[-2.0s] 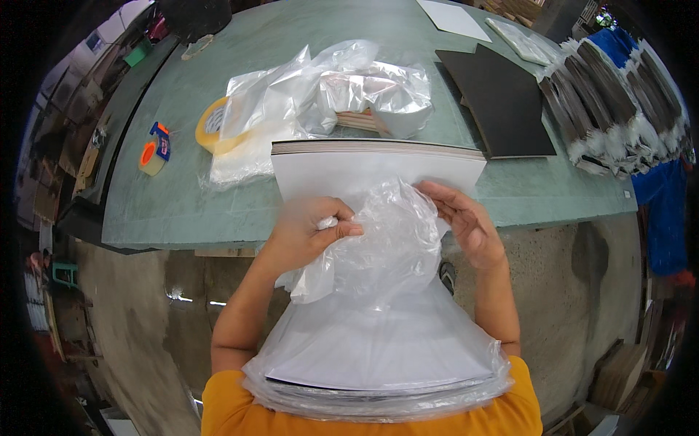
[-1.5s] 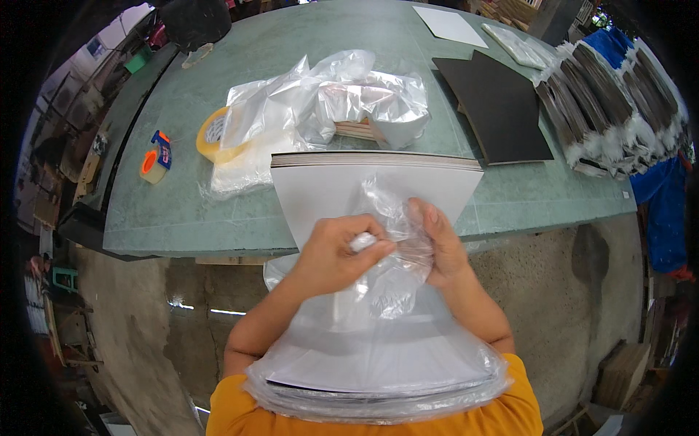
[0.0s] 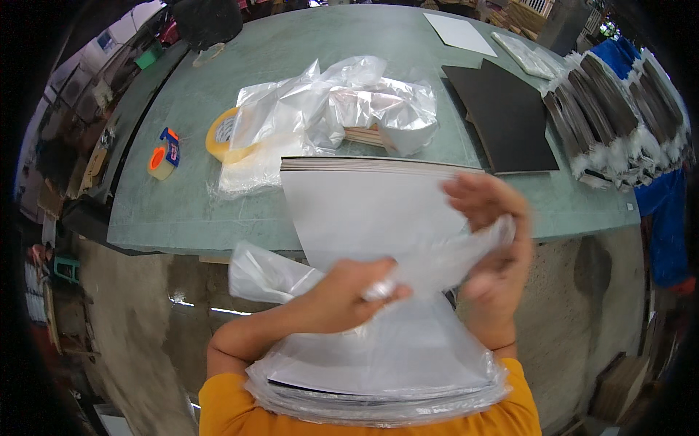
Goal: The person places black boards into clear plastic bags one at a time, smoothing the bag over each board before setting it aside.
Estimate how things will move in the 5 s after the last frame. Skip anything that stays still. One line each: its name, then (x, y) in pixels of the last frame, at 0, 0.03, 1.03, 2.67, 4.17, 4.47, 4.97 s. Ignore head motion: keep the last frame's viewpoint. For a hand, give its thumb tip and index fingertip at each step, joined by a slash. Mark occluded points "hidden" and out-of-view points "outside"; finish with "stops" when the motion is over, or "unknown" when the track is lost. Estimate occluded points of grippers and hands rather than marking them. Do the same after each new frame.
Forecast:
bunch of clear plastic bags: (284, 278) (280, 278) (316, 278) (271, 275) (364, 267) (347, 265) (301, 265)
black and white board: (377, 218) (377, 218) (377, 218) (390, 301) (377, 346) stops
clear plastic bag: (448, 259) (444, 251) (449, 267) (390, 304) (377, 349) stops
left hand: (400, 301)/(397, 282) (400, 290)/(396, 272) (347, 342)/(347, 331) (317, 280)/(319, 281) (360, 231)/(367, 186) (419, 281)/(412, 227) (270, 247)/(274, 241)
right hand: (439, 255)/(439, 220) (429, 251)/(428, 218) (469, 239)/(467, 225) (438, 287)/(435, 288) (413, 282)/(412, 274) (400, 254)/(405, 269) (489, 221)/(481, 219)

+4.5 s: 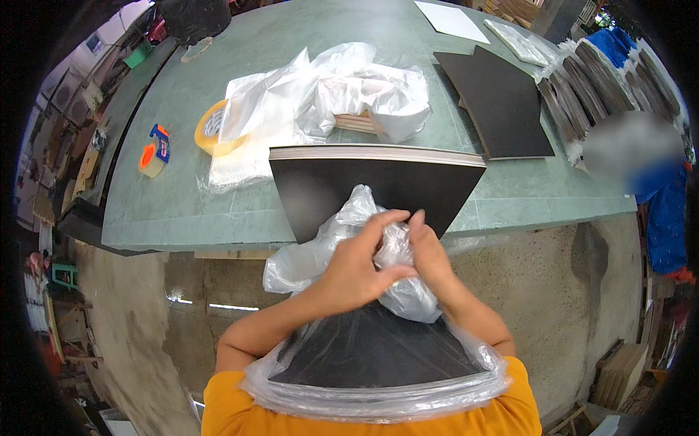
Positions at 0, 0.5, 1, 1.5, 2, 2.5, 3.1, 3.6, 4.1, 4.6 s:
bunch of clear plastic bags: (339, 256) (294, 258) (325, 285) (241, 251) (253, 227) (306, 275) (248, 236) (237, 205) (214, 194) (249, 244)
black and white board: (377, 191) (377, 191) (377, 191) (377, 191) (377, 191) (377, 191) (377, 191) (377, 191) (363, 208) (375, 301)
clear plastic bag: hidden (416, 245) (388, 270) (344, 256) (345, 226) (373, 259) (399, 234) (392, 231) (358, 226) (375, 303)
left hand: (413, 270)/(404, 215) (262, 242)/(265, 236) (387, 256)/(376, 256) (270, 235)/(264, 227) (253, 199)/(240, 195) (334, 211)/(341, 231) (323, 280)/(318, 271) (279, 266)/(275, 266) (247, 213)/(269, 174) (305, 281)/(310, 277)
right hand: (392, 243)/(399, 258) (483, 207)/(475, 205) (396, 225)/(395, 238) (412, 245)/(414, 249) (415, 258)/(416, 266) (390, 314)/(386, 312) (466, 240)/(464, 213) (504, 188)/(501, 173) (502, 226)/(492, 194) (445, 265)/(438, 266)

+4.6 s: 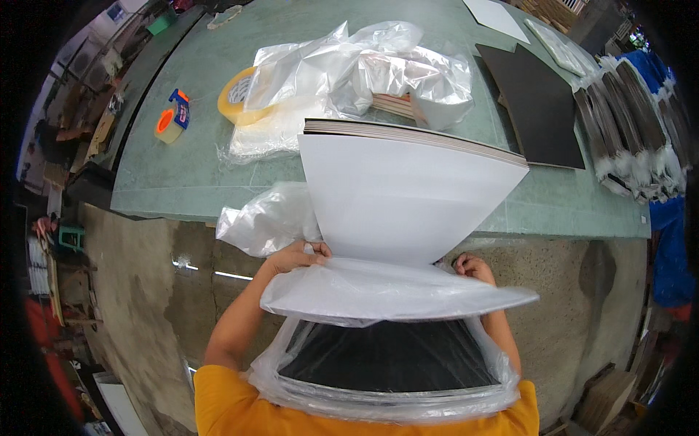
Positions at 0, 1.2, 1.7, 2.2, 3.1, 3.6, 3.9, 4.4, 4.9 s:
bunch of clear plastic bags: (268, 220) (286, 243) (307, 237) (322, 265) (279, 228) (291, 225) (318, 242) (257, 225) (279, 237)
black and white board: (393, 292) (386, 335) (399, 343) stops
black and white board: (399, 196) (399, 196) (399, 196) (399, 196) (399, 196) (399, 196) (399, 196) (399, 196) (405, 215)
clear plastic bag: (393, 294) (386, 338) (398, 345) stops
clear plastic bag: hidden hidden (389, 256) (403, 265) (445, 251) (440, 295) (430, 279) (468, 248) (414, 216)
left hand: (323, 264)/(328, 260) (377, 293)/(376, 289) (344, 161)/(342, 170) (384, 240)/(373, 229) (415, 310)/(410, 292) (395, 276)/(395, 280) (363, 341)/(376, 331) (325, 275)/(323, 256) (278, 199)/(295, 165)
right hand: (465, 263)/(458, 263) (406, 303)/(402, 278) (416, 277)/(407, 262) (431, 285)/(431, 263) (463, 258)/(462, 226) (472, 310)/(432, 307) (454, 291)/(456, 279) (581, 193)/(593, 170) (535, 240)/(536, 212)

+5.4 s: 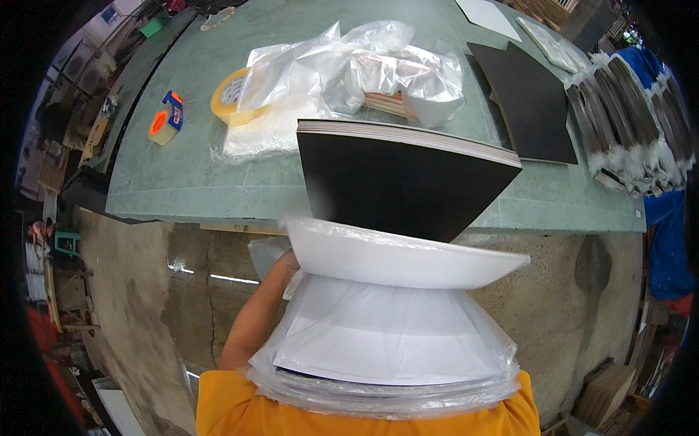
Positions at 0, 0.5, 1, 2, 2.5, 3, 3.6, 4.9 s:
bunch of clear plastic bags: (270, 258) (292, 263) (392, 233) (405, 264) (396, 269) (370, 269) (369, 305) (303, 251)
black and white board: (395, 259) (384, 330) (399, 342) stops
clear plastic bag: (395, 257) (384, 332) (398, 344) stops
clear plastic bag: hidden hidden hidden hidden (437, 245) (452, 261) (408, 227) (409, 259)
left hand: (324, 252)/(326, 252) (380, 332)/(386, 323) (400, 209)/(401, 156) (421, 254)/(430, 208) (392, 235)/(398, 199) (363, 238)/(370, 226) (419, 260)/(405, 253) (337, 323)/(338, 309)
right hand: (437, 259)/(435, 254) (409, 321)/(390, 298) (400, 241)/(398, 211) (430, 238)/(429, 244) (447, 247)/(445, 249) (512, 226)/(501, 226) (448, 224)/(439, 244) (449, 285)/(451, 261)

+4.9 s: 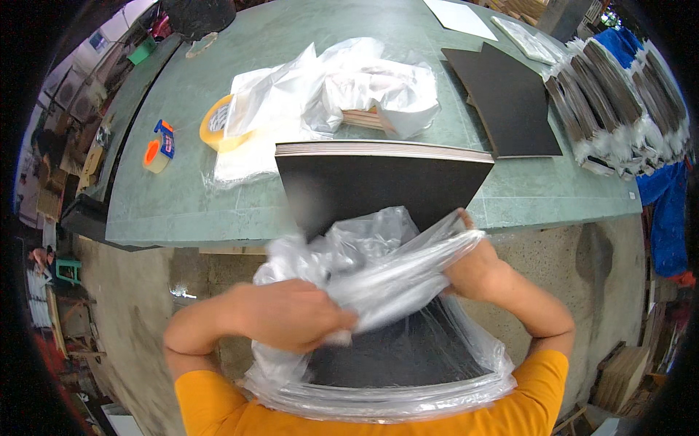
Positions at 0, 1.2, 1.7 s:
bunch of clear plastic bags: (289, 267) (270, 295) (245, 305)
black and white board: (380, 191) (380, 255) (375, 295)
clear plastic bag: (393, 267) (380, 253) (374, 297)
left hand: (327, 333)/(328, 321) (297, 274)/(310, 266) (263, 303)/(293, 290)
right hand: (437, 289)/(438, 266) (429, 268)/(424, 254) (492, 275)/(456, 293)

